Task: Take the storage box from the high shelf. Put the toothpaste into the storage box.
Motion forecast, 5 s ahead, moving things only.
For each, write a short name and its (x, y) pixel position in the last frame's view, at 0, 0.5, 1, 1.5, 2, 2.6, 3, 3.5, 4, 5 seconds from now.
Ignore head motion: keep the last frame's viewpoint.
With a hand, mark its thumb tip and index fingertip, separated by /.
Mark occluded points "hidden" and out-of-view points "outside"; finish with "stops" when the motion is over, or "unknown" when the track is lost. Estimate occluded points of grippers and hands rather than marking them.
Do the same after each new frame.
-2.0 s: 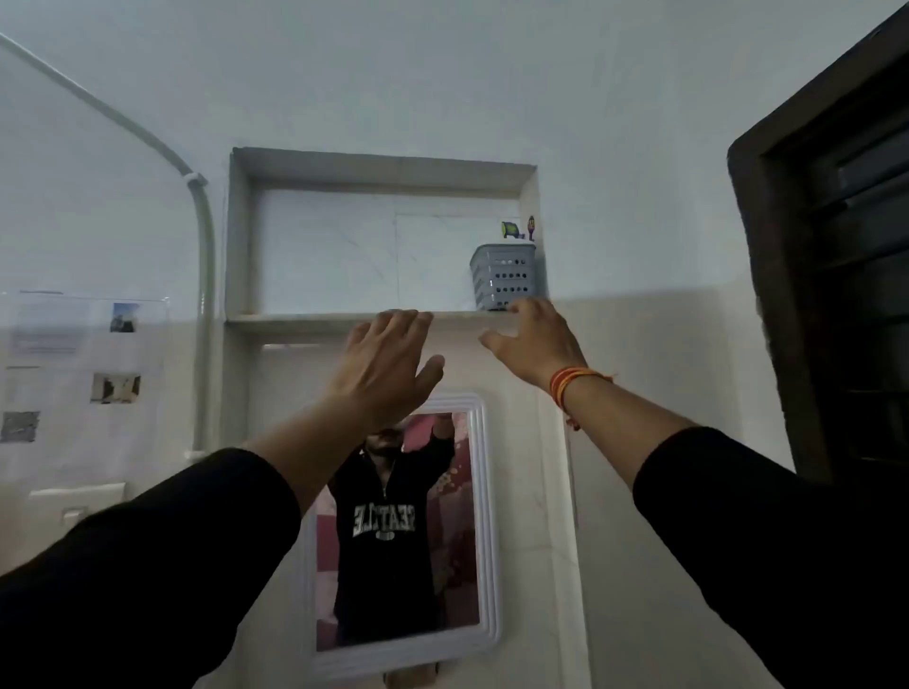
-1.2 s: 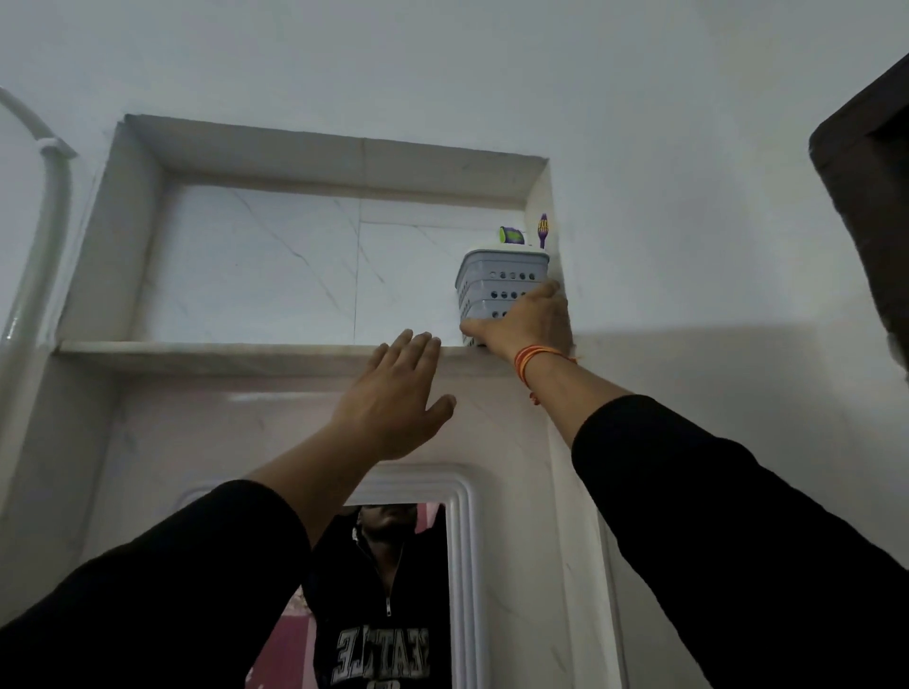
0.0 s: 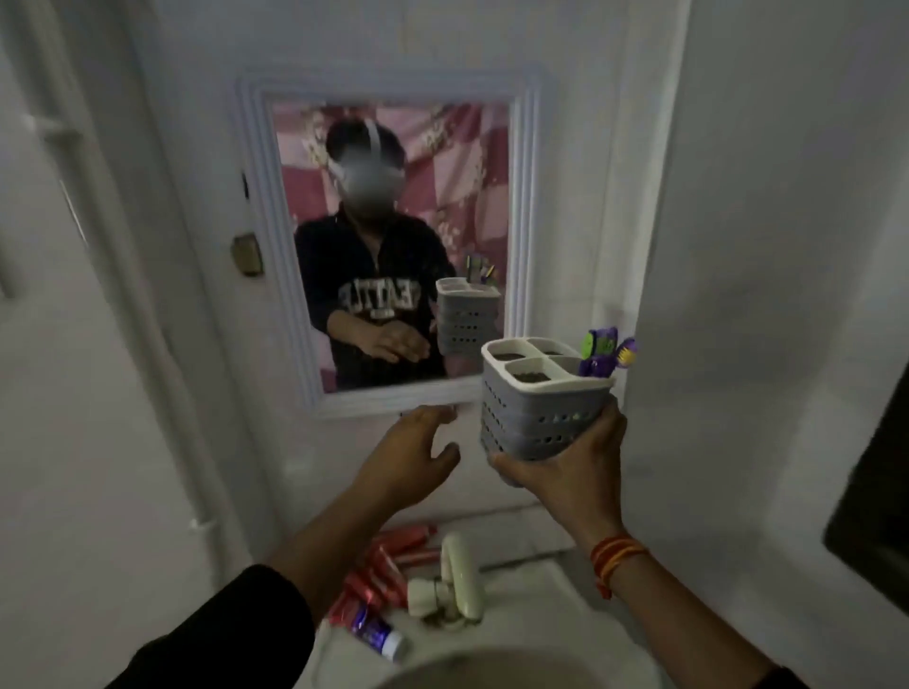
gray perforated storage box: (544, 399) (538, 544) (520, 564) (522, 573) (525, 574) (525, 560) (523, 567) stops
small red toothpaste tube: (418, 557) (418, 557) (460, 546) (523, 522) (526, 541) (529, 563) (533, 571) (529, 565) (528, 560) (535, 564)
flattened red toothpaste tube: (399, 540) (399, 540) (399, 540) (399, 540) (399, 540) (437, 518) (395, 536) (495, 484) (533, 486) (534, 532)
left hand: (457, 447)/(453, 416) (442, 548)/(445, 538) (462, 545)/(464, 531) (514, 521)/(515, 505) (532, 545)/(526, 529) (424, 533)/(433, 522) (414, 550)/(423, 525) (472, 502)/(486, 476) (534, 489)/(535, 460) (412, 556)/(431, 546)
right hand: (491, 463)/(586, 389) (503, 618)/(568, 548) (500, 630)/(545, 571) (519, 641)/(542, 587) (519, 638)/(538, 569) (515, 626)/(534, 569) (520, 638)/(536, 584) (519, 631)/(535, 579) (521, 632)/(538, 563) (524, 639)/(537, 582)

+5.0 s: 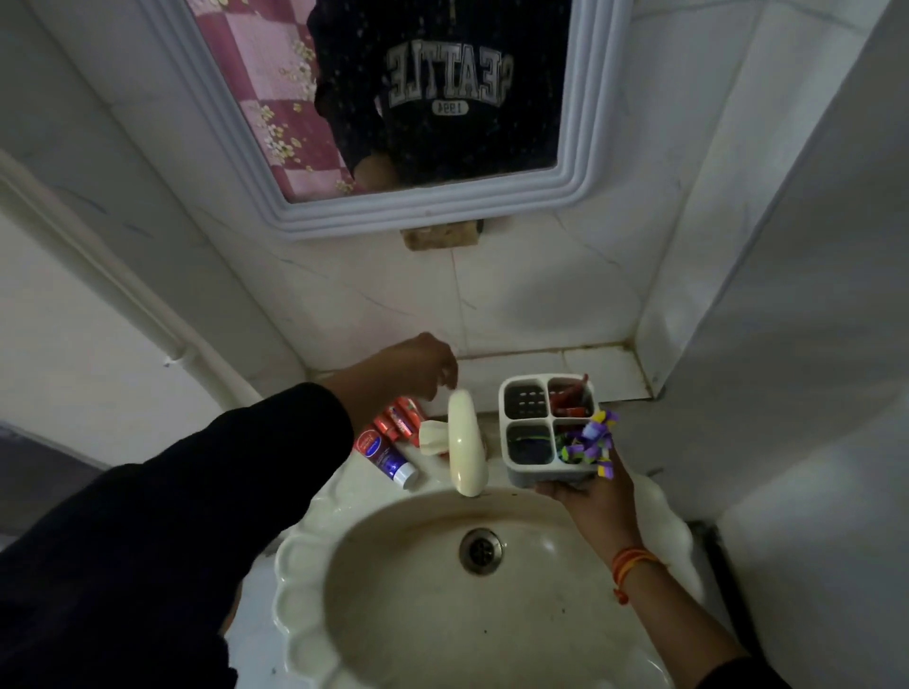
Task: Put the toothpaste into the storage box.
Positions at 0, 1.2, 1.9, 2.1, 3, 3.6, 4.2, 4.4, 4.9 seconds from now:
small red toothpaste tube: (411, 412) (410, 406) (501, 338) (509, 400) (529, 404) stops
small red toothpaste tube: (402, 425) (402, 425) (402, 425) (402, 425) (410, 428) (473, 340) (513, 398) (513, 399) (520, 405)
left hand: (424, 398)/(447, 388) (402, 406)/(407, 399) (504, 309)/(518, 295) (516, 383)/(528, 376) (389, 409)/(385, 401) (475, 296)/(485, 279) (513, 371)/(511, 358) (520, 380)/(513, 371) (375, 393)/(365, 376)
right hand: (541, 490)/(567, 437) (548, 497)/(567, 455) (539, 489)/(559, 445) (539, 492)/(560, 445) (528, 490)/(567, 445) stops

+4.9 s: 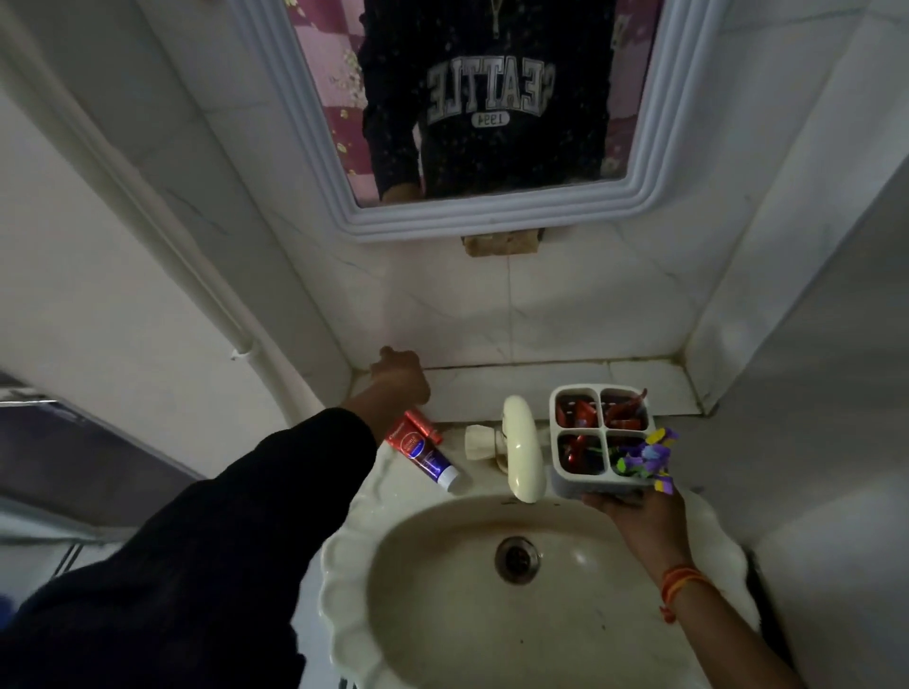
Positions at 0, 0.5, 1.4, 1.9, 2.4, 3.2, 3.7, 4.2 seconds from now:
small red toothpaste tube: (423, 426) (440, 406) (583, 432) (581, 457) (587, 439) (586, 438) hidden hidden
red and purple toothpaste tube with white cap: (423, 453) (423, 453) (423, 453) (423, 453) (431, 463) (531, 335) (599, 451) (597, 454)
left hand: (423, 395)/(413, 378) (433, 374)/(435, 357) (609, 393)/(619, 381) (582, 442)/(576, 427) (433, 433)/(410, 425) (541, 337)/(523, 292) (588, 419)/(597, 404) (587, 409)/(586, 403)

